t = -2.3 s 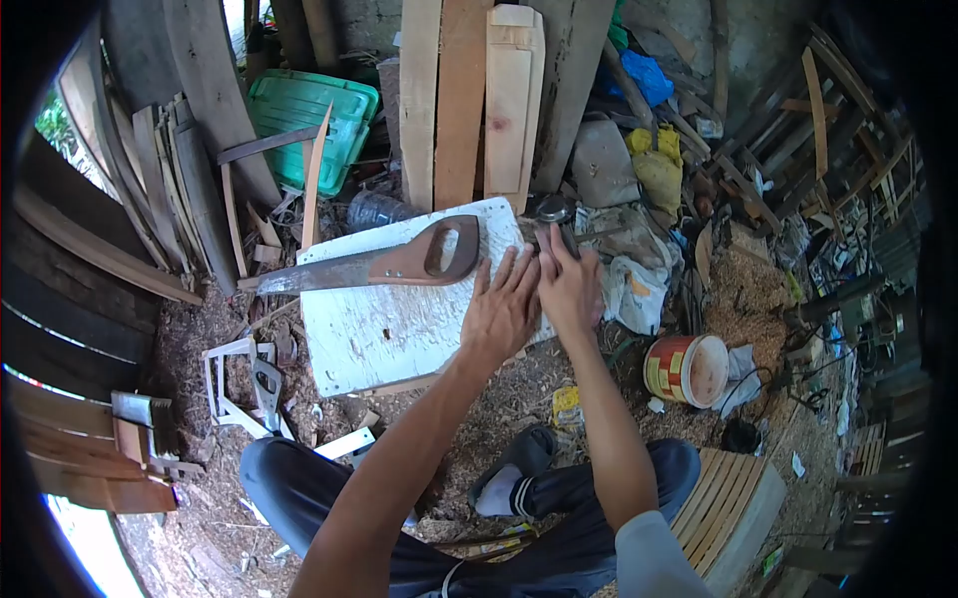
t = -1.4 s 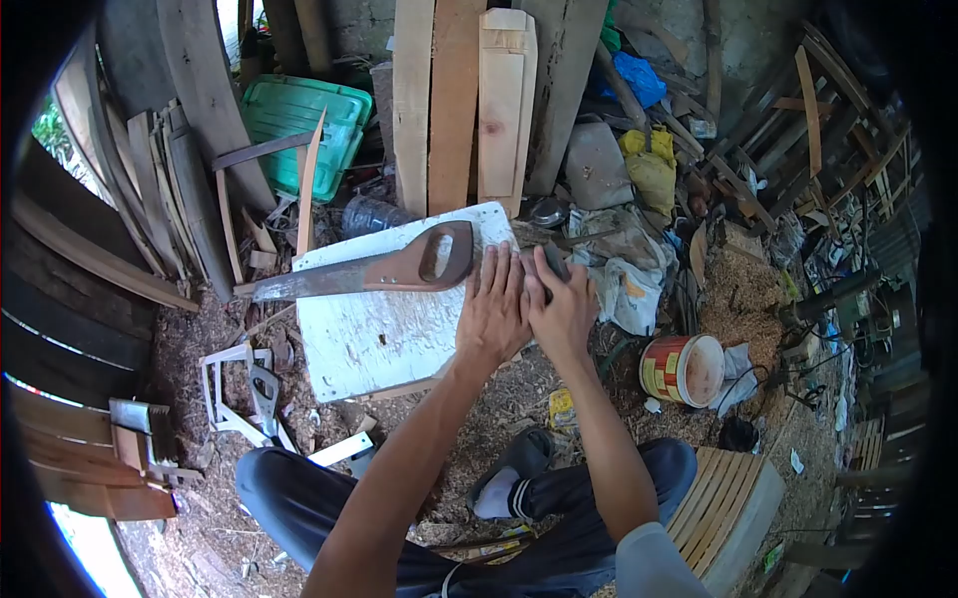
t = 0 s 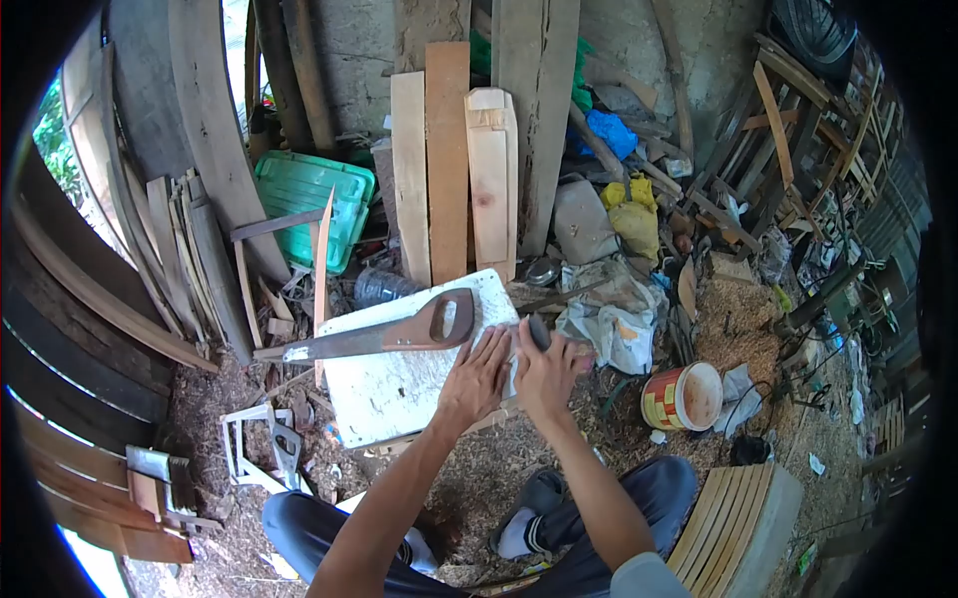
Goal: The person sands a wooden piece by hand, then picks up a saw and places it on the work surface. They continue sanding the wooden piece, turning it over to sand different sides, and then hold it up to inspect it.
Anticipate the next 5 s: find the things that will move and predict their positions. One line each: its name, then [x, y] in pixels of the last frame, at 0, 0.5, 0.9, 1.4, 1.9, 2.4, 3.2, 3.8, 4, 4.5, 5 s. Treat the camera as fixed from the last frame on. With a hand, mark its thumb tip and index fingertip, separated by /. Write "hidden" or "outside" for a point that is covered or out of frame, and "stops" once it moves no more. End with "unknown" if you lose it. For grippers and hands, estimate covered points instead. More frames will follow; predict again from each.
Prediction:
reddish-brown sandpaper block: [536, 333] [540, 308] [538, 308] [534, 307] [533, 330] [536, 349] [535, 312] [527, 331] [531, 327] [530, 319] [527, 303]
right hand: [522, 353]/[523, 323] [525, 327]/[529, 300] [523, 327]/[529, 300] [517, 321]/[524, 295] [520, 342]/[525, 316] [516, 358]/[522, 331] [516, 333]/[527, 304] [509, 352]/[523, 314] [522, 355]/[525, 316] [520, 336]/[532, 305] [517, 308]/[529, 289]

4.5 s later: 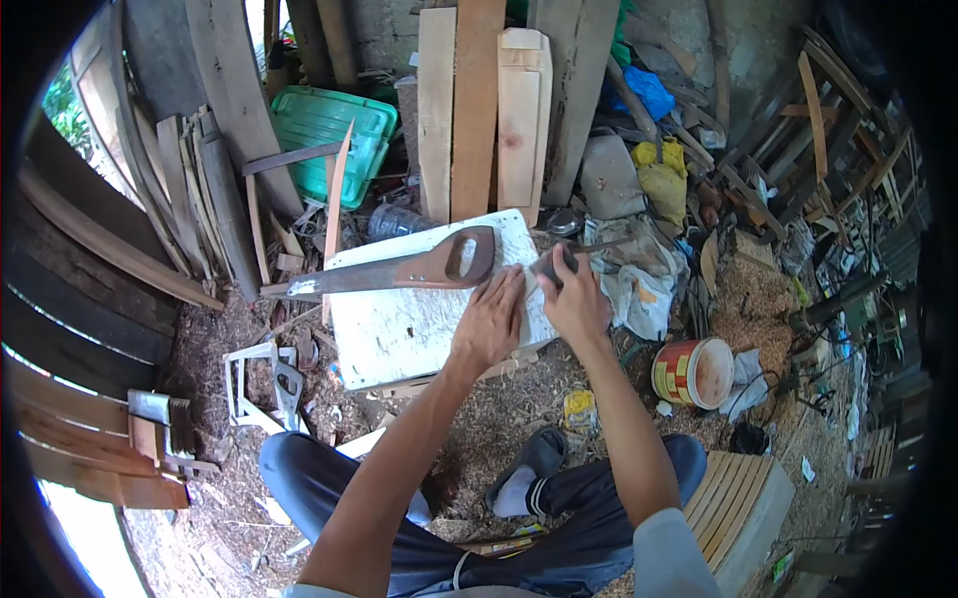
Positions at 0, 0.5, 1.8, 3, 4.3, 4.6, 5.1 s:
thin pale wooden strip with angled ends: [510, 308] [511, 300] [535, 320] [532, 311] stops
reddish-brown sandpaper block: [554, 266] [551, 249] [578, 306] [567, 262] [575, 292] [576, 272] [577, 300]
left hand: [517, 307]/[519, 274] [520, 307]/[521, 273] [538, 329]/[552, 296] [542, 346]/[556, 284] stops
right hand: [542, 283]/[557, 252] [541, 253]/[554, 235] [587, 293]/[579, 297] [580, 257]/[565, 253] [583, 281]/[580, 270] [580, 264]/[581, 253] [578, 280]/[579, 268]

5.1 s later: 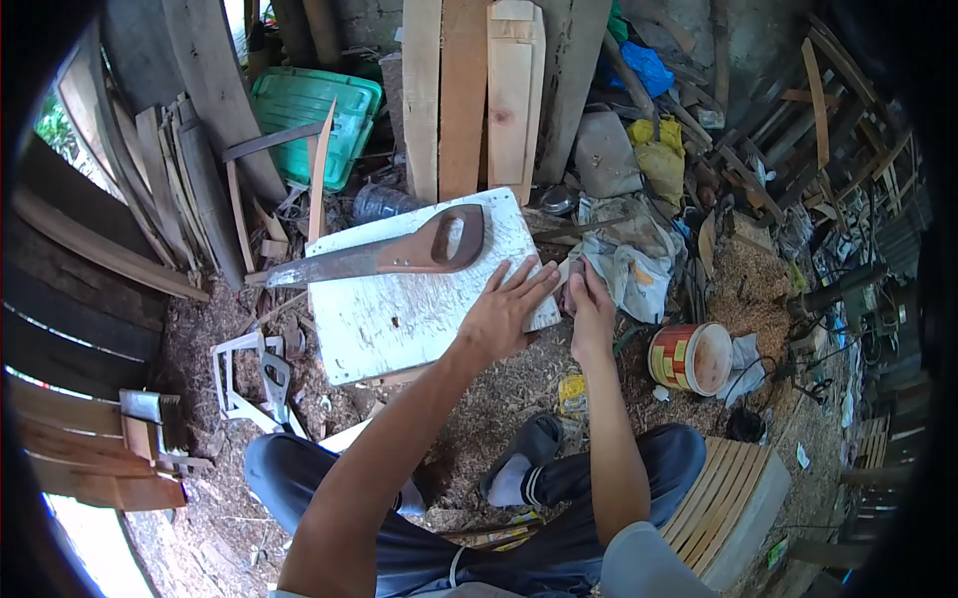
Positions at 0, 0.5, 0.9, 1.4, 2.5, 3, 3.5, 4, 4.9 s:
reddish-brown sandpaper block: [573, 286] [576, 264] [575, 252] [573, 254] [576, 261] [575, 290] [574, 252] [576, 254] [573, 285]
right hand: [575, 264]/[575, 251] [580, 254]/[578, 244] [581, 240]/[579, 227] [583, 249]/[577, 238] [581, 252]/[578, 241] [581, 274]/[579, 265] [582, 243]/[577, 233] [580, 247]/[577, 239] [577, 275]/[579, 262]

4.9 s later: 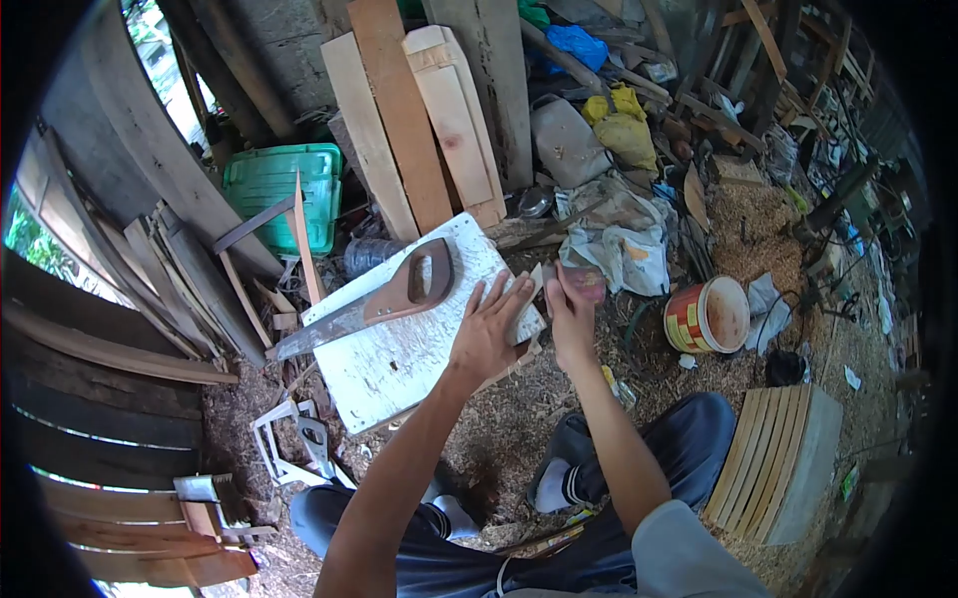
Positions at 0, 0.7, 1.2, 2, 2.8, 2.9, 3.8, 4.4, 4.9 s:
reddish-brown sandpaper block: [551, 287] [546, 260] [554, 285] [554, 281] [553, 283] [552, 288] [550, 266] [543, 251] [544, 264]
right hand: [550, 277]/[553, 262] [548, 252]/[543, 241] [547, 273]/[547, 260] [549, 274]/[554, 259] [547, 272]/[550, 258] [542, 273]/[549, 258] [548, 259]/[549, 247] [543, 240]/[543, 230] [541, 266]/[545, 245]

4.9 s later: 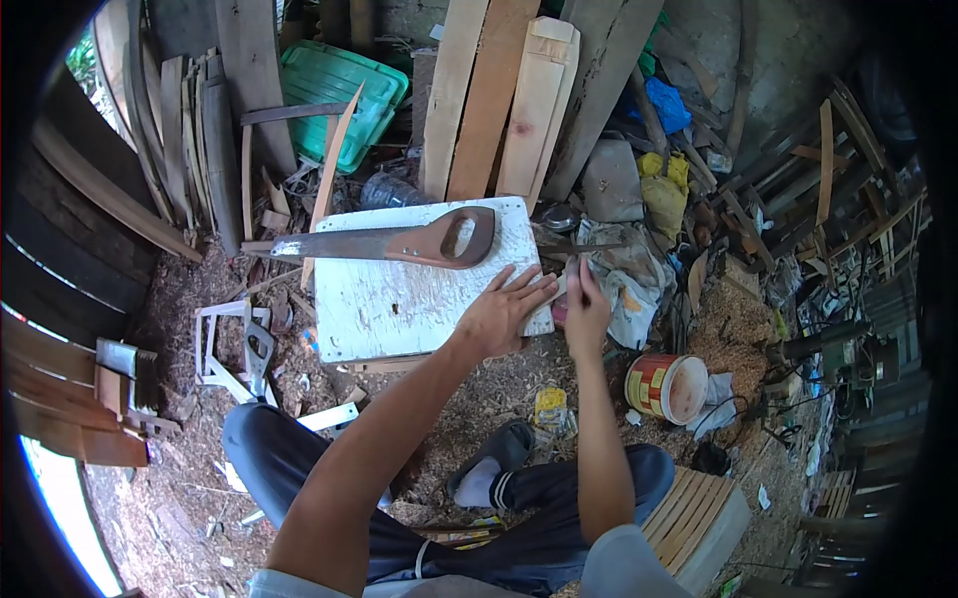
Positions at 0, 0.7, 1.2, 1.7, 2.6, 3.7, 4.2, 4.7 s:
thin pale wooden strip with angled ends: [531, 303] [531, 303] [533, 301] [531, 303] [531, 300] [486, 376] [423, 294] [479, 276]
reddish-brown sandpaper block: [573, 277] [576, 260] [574, 287] [570, 304] [582, 283] [593, 327] [566, 349] [642, 332]
right hand: [573, 277]/[580, 260] [573, 265]/[583, 244] [581, 277]/[576, 269] [579, 294]/[575, 284] [565, 282]/[576, 268] [552, 345]/[559, 297] [518, 376]/[538, 329] [630, 329]/[612, 296]

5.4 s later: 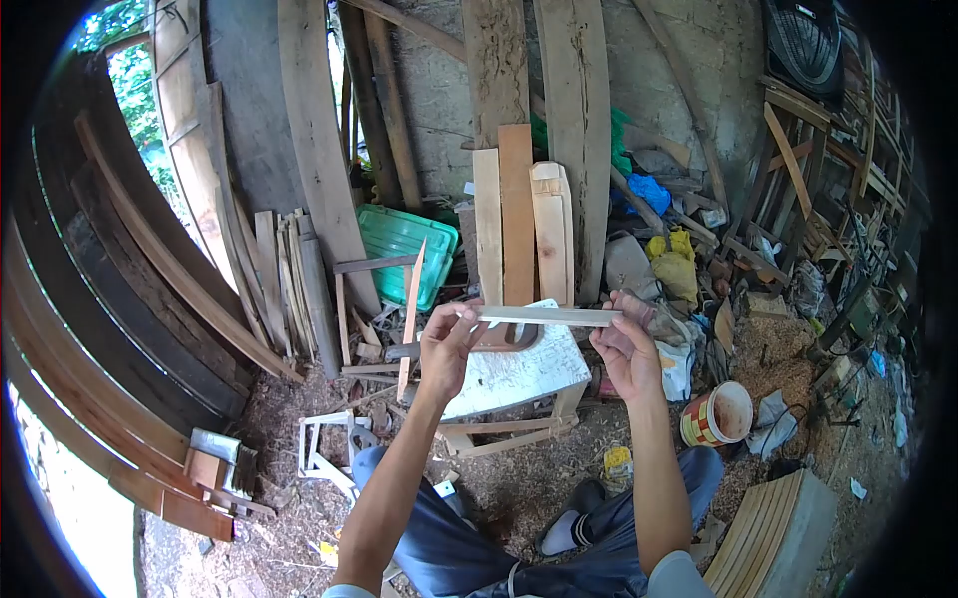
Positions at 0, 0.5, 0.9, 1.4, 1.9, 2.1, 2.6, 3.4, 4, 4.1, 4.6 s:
thin pale wooden strip with angled ends: [548, 315] [520, 325] [502, 317] [511, 312] [528, 323] [544, 333] [549, 337] [554, 366] stops
reddish-brown sandpaper block: [632, 309] [617, 317] [602, 324] [620, 320] [630, 309] [630, 314] [626, 338] [615, 339] [573, 352] stops
left hand: [467, 315]/[467, 299] [504, 324]/[461, 303] [513, 322]/[494, 305] [467, 308]/[474, 298] [477, 320]/[473, 315] [483, 335]/[492, 329] [488, 326]/[503, 319] [506, 380]/[508, 372] [547, 369]/[542, 361] [545, 363]/[539, 356] [531, 355]/[510, 333]
right hand: [618, 315]/[616, 296] [593, 328]/[600, 298] [571, 335]/[584, 302] [596, 322]/[601, 300] [610, 305]/[620, 294] [606, 313]/[615, 308] [607, 335]/[613, 336] [596, 346]/[604, 337] [567, 357]/[580, 337] [566, 367]/[572, 344] [570, 371]/[569, 348]

